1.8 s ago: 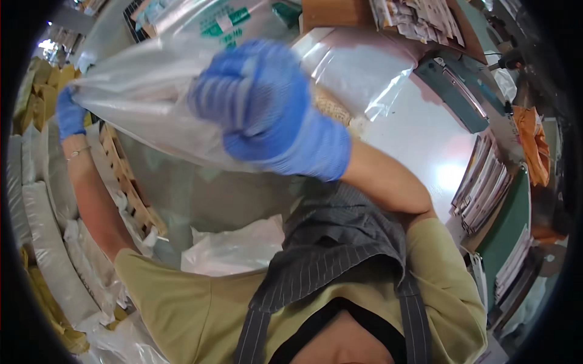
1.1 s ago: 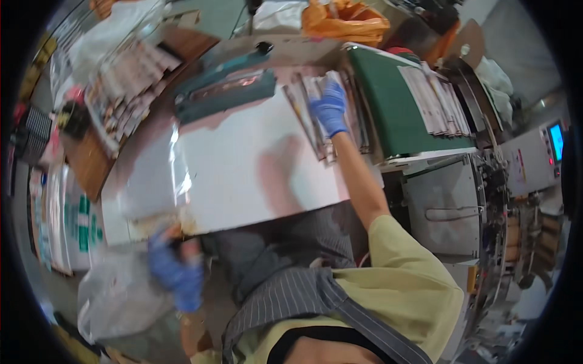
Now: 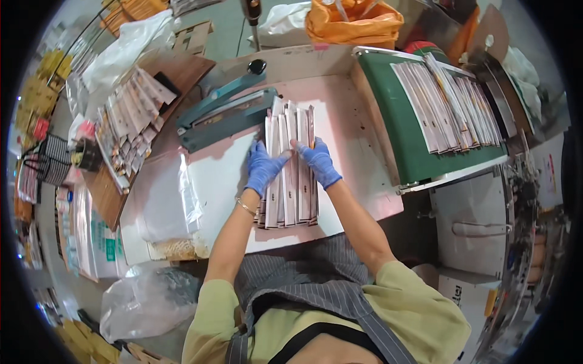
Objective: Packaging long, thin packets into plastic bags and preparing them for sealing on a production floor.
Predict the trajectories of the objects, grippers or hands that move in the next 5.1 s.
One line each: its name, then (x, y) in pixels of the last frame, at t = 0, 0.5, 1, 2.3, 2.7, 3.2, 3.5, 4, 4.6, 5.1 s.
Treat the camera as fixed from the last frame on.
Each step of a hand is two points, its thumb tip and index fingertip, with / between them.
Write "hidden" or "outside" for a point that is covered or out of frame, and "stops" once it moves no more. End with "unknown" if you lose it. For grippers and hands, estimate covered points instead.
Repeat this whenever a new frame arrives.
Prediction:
bundle of long thin packets: (288, 166) (264, 149) (250, 211) (272, 263) (276, 265) (282, 259) (283, 259) (282, 261) (290, 262) (286, 265)
small clear plastic bag: hidden hidden hidden (191, 214) (180, 205) (190, 199) (200, 203) (207, 213) (206, 208) (202, 209)
left hand: (282, 152)/(258, 137) (275, 187)/(256, 137) (260, 209)/(267, 165) (179, 199)/(182, 192) (128, 201)/(128, 203) (212, 181)/(207, 177) (221, 205)/(220, 202) (224, 217)/(224, 208) (239, 212)/(236, 208) (237, 215)/(234, 207)
right hand: (291, 142)/(294, 146) (279, 186)/(286, 124) (256, 201)/(253, 147) (257, 208)/(254, 213) (256, 207)/(253, 212) (269, 199)/(265, 204) (274, 203)/(269, 208) (271, 201)/(267, 207) (279, 202)/(273, 206) (275, 205)/(270, 209)

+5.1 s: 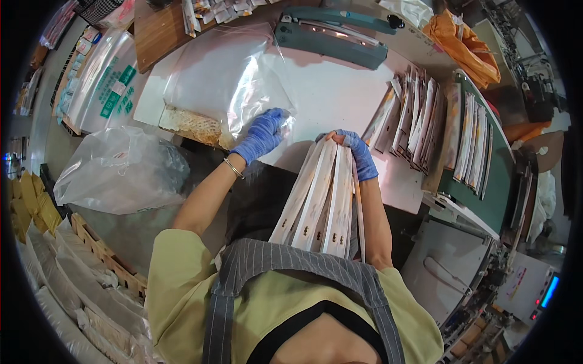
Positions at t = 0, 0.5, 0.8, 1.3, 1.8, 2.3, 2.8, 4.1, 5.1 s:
bundle of long thin packets: (322, 198) (325, 196) (312, 193) (313, 195) (318, 192) (326, 194) (334, 198) (369, 110) (300, 110)
small clear plastic bag: (255, 100) (245, 104) (237, 135) (251, 133) (270, 121) (269, 68) (335, 161) (371, 99) (301, 101)
left hand: (287, 125)/(288, 116) (233, 38)/(229, 34) (258, 79)/(255, 77) (286, 108)/(270, 100) (269, 72)/(267, 78) (313, 88)/(330, 70) (311, 213)/(329, 210) (385, 107)/(382, 82) (295, 98)/(283, 64)
right hand: (340, 138)/(330, 138) (342, 139)/(331, 140) (319, 130)/(310, 133) (315, 130)/(304, 132) (321, 122)/(312, 127) (334, 127)/(322, 129) (338, 196)/(347, 167) (410, 26)/(416, 23) (429, 100)/(440, 102)

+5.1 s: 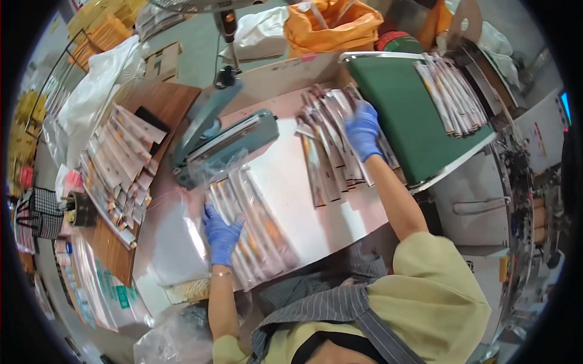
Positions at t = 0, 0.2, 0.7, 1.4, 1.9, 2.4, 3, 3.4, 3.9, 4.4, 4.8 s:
bundle of long thin packets: (251, 227) (238, 226) stops
bundle of long thin packets: (335, 141) (329, 142) (323, 166) (317, 167) (301, 280) (298, 293) (296, 284) (287, 289) (306, 281) (328, 273) (340, 272)
small clear plastic bag: hidden hidden hidden hidden (168, 263) (170, 269) (174, 282) (164, 283) (187, 268) (284, 239) (352, 329)
left hand: (241, 215)/(210, 197) (315, 167)/(284, 148) (325, 149)/(310, 138) (320, 190)/(289, 129) (260, 254)/(281, 228) (196, 250)/(191, 247) (181, 259)/(179, 254) (200, 254)/(198, 253) (215, 253)/(200, 244) (283, 245)/(294, 230) (318, 305)/(327, 289)
right hand: (345, 110)/(356, 100) (337, 123)/(354, 114) (327, 143)/(318, 145) (333, 213)/(320, 119) (264, 245)/(237, 218) (251, 257)/(247, 257) (241, 249)/(239, 252) (221, 261)/(226, 263) (268, 232)/(265, 237) (293, 213)/(295, 192) (381, 271)/(366, 265)

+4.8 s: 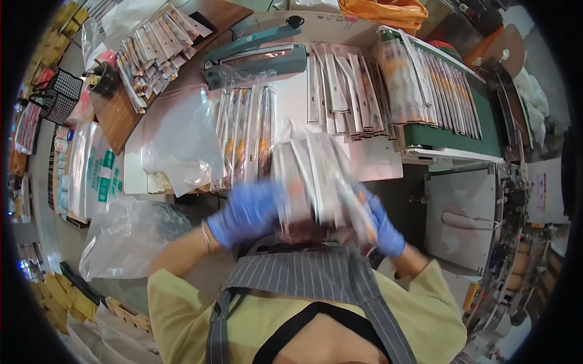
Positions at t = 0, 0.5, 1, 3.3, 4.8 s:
large translucent plastic sack: (132, 237) (132, 237) (132, 237) (147, 243) (130, 240)
bundle of long thin packets: (242, 135) (242, 135) (242, 135) (122, 251) hidden
small clear plastic bag: (243, 126) (243, 126) (243, 126) (122, 251) hidden
bundle of long thin packets: (317, 187) (302, 93) (315, 116) (112, 252) hidden
small clear plastic bag: (314, 177) (301, 72) (307, 91) (97, 280) hidden
bundle of long thin packets: (346, 93) (346, 93) (346, 93) (346, 93) (340, 58)
left hand: (286, 208)/(300, 187) (273, 90)/(257, 83) (312, 82)/(306, 75) (104, 282)/(91, 258) (329, 84)/(322, 68)
right hand: (357, 198)/(344, 191) (346, 56)/(349, 43) (289, 7)/(291, 6) (133, 255)/(109, 226) (335, 78)/(334, 63)

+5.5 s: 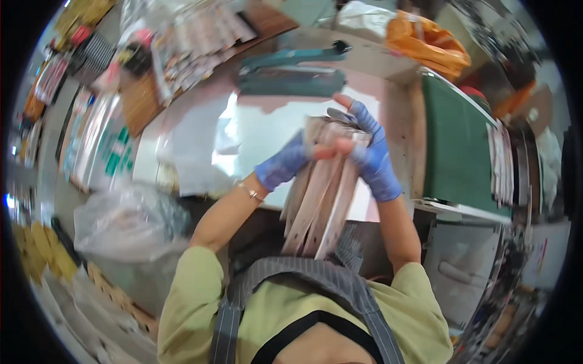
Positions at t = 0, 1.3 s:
bundle of long thin packets: (323, 182) (266, 226)
small clear plastic bag: (205, 147) (222, 141)
left hand: (335, 154)/(347, 131) (223, 170)/(213, 154)
right hand: (338, 148)/(335, 115) (273, 163)/(267, 170)

